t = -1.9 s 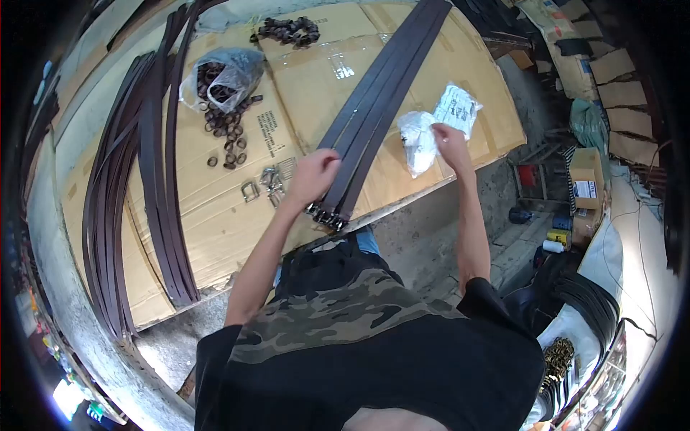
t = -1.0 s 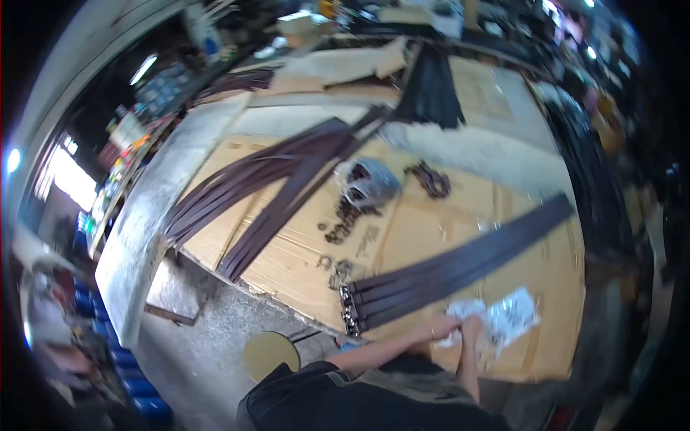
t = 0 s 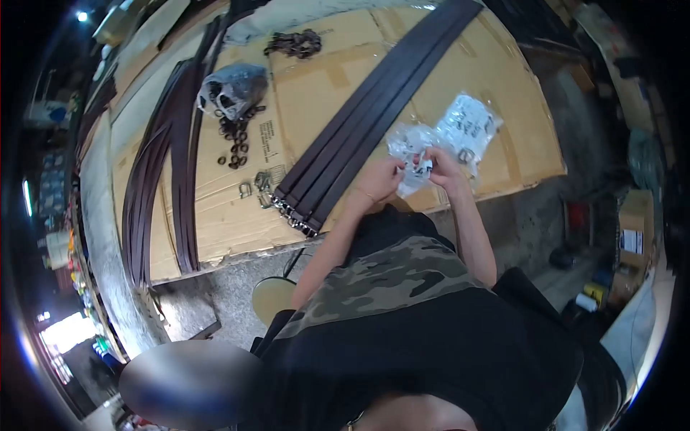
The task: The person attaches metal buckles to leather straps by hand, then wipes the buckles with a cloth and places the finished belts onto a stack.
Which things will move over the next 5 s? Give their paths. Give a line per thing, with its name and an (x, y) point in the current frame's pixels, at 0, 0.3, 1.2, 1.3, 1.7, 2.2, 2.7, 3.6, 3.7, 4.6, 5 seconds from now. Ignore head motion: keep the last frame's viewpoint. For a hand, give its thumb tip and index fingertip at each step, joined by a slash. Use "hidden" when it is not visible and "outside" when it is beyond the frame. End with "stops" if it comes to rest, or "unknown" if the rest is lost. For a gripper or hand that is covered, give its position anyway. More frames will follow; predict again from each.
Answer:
white paper buckle wrapper: (418, 168) (429, 165) (255, 169) (254, 173) (253, 178) (259, 177) (256, 181) (241, 170) (241, 168) (253, 166) (260, 165)
left hand: (403, 174)/(403, 167) (395, 169)/(396, 161) (257, 190)/(252, 185) (254, 197)/(249, 194) (243, 195)/(240, 198) (234, 186)/(239, 192) (235, 181)/(242, 188) (224, 178)/(227, 184) (224, 180)/(225, 187) (239, 177)/(242, 175) (251, 172)/(248, 170)
right hand: (424, 156)/(418, 150) (433, 154)/(426, 150) (251, 146)/(248, 147) (248, 153)/(247, 151) (256, 161)/(261, 158) (272, 154)/(280, 156) (262, 163)/(271, 163) (253, 154)/(259, 153) (251, 157)/(257, 155) (257, 157)/(262, 157) (266, 158)/(267, 162)

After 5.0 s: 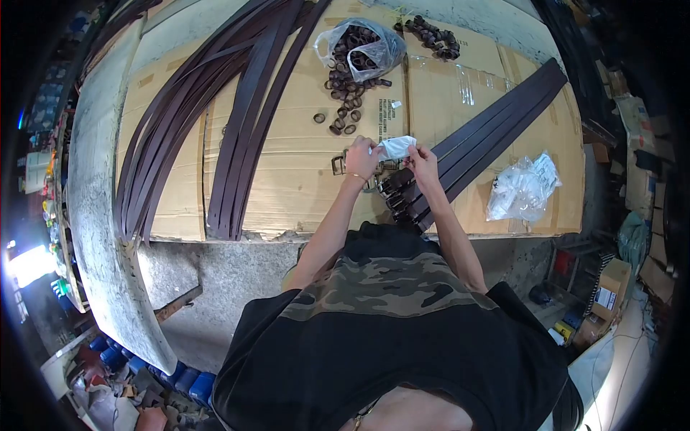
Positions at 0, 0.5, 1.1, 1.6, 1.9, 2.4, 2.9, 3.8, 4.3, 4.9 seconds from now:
white paper buckle wrapper: (396, 148) (385, 145) (383, 148) (384, 148) (383, 154) (376, 153) (375, 158) (367, 149) (366, 141) (367, 141)
left hand: (381, 151)/(374, 147) (370, 143)/(362, 143) (366, 138)/(363, 138) (384, 152)/(380, 149) (376, 147)/(377, 154) (364, 147)/(371, 149) (363, 151)/(369, 150) (362, 146)/(365, 142) (352, 133)/(354, 132) (345, 131)/(353, 131)
right hand: (409, 145)/(405, 148) (397, 147)/(402, 146) (394, 137)/(396, 140) (397, 144)/(395, 135) (397, 146)/(392, 140) (392, 144)/(389, 142) (384, 148)/(381, 143) (378, 148)/(375, 134) (389, 140)/(390, 136) (396, 135)/(396, 134)

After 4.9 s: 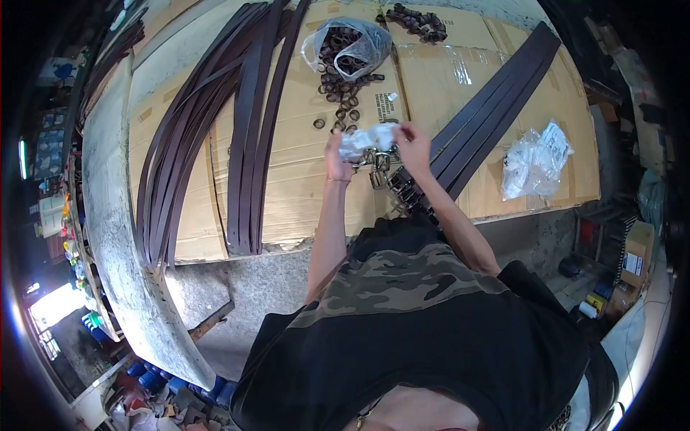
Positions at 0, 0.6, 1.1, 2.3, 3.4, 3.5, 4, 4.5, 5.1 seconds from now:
white paper buckle wrapper: (368, 140) (325, 181) (370, 157) hidden hidden hidden hidden hidden hidden
white paper buckle wrapper: hidden hidden hidden hidden hidden hidden (536, 175) (556, 182) (566, 180)
left hand: (344, 133)/(351, 132) (325, 175)/(327, 169) (347, 121)/(356, 141) (542, 168)/(549, 154) (540, 168)/(535, 163) (540, 166)/(534, 163) (537, 176)/(533, 174) (553, 195)/(550, 176) (567, 207)/(566, 179)
right hand: (395, 129)/(395, 128) (389, 103)/(384, 93) (395, 136)/(390, 130) (518, 160)/(523, 145) (520, 165)/(518, 160) (516, 166)/(515, 156) (534, 159)/(526, 161) (562, 175)/(549, 168) (571, 177)/(559, 164)

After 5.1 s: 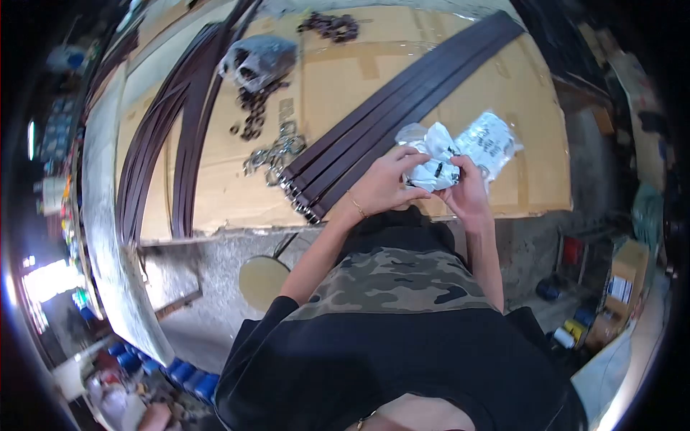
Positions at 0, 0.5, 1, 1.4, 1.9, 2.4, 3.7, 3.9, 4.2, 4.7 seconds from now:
white paper buckle wrapper: (434, 162) (268, 163) (258, 161) (254, 163) (247, 157) (239, 152) (242, 163) (249, 158) (236, 154) (213, 179)
left hand: (428, 197)/(429, 160) (261, 168)/(257, 163) (242, 169)/(239, 167) (234, 159)/(236, 159) (235, 155)/(235, 155) (221, 142)/(222, 141) (246, 170)/(236, 159) (254, 170)/(248, 161) (239, 153)/(236, 151) (203, 169)/(208, 171)
right hand: (452, 158)/(434, 144) (269, 144)/(270, 141) (268, 147)/(274, 147) (268, 150)/(269, 145) (260, 140)/(262, 139) (251, 138)/(251, 138) (255, 162)/(259, 149) (257, 160)/(254, 151) (244, 153)/(246, 147) (268, 157)/(267, 154)

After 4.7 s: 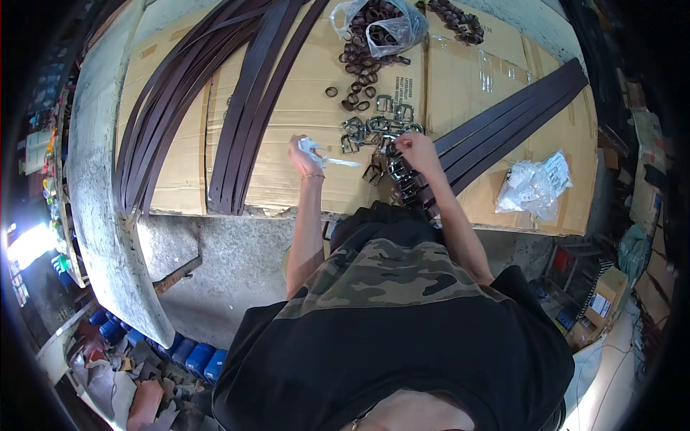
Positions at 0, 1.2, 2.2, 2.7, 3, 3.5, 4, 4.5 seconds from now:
white paper buckle wrapper: (313, 152) (332, 163) (327, 179) (347, 165) (375, 170) (472, 181) hidden hidden
left hand: (299, 135)/(305, 139) (341, 147)/(340, 162) (329, 159)/(333, 177) (360, 160)/(357, 153) (370, 147)/(376, 169) (484, 170)/(487, 177) (567, 187)/(557, 208) (529, 190)/(521, 187)
right hand: (399, 144)/(396, 139) (393, 154)/(394, 154) (382, 152)/(386, 153) (390, 164)/(387, 155) (411, 172)/(407, 172) (497, 194)/(500, 188) (562, 221)/(567, 212) (546, 195)/(544, 193)

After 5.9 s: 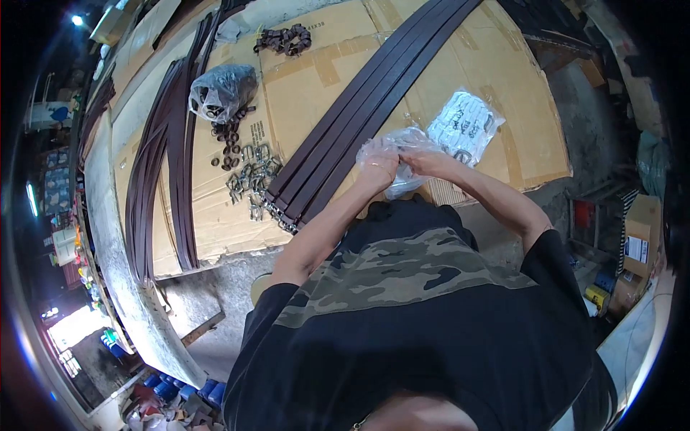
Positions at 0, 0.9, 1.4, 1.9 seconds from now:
clear plastic bag of wrapped buckles: (398, 161) (409, 163) (406, 173) (406, 177)
left hand: (392, 160)/(393, 154) (409, 165)/(411, 154) (394, 154)/(397, 144) (396, 130)/(401, 127)
right hand: (412, 166)/(395, 156) (420, 177)/(404, 167) (424, 177)/(415, 166) (436, 155)/(441, 138)

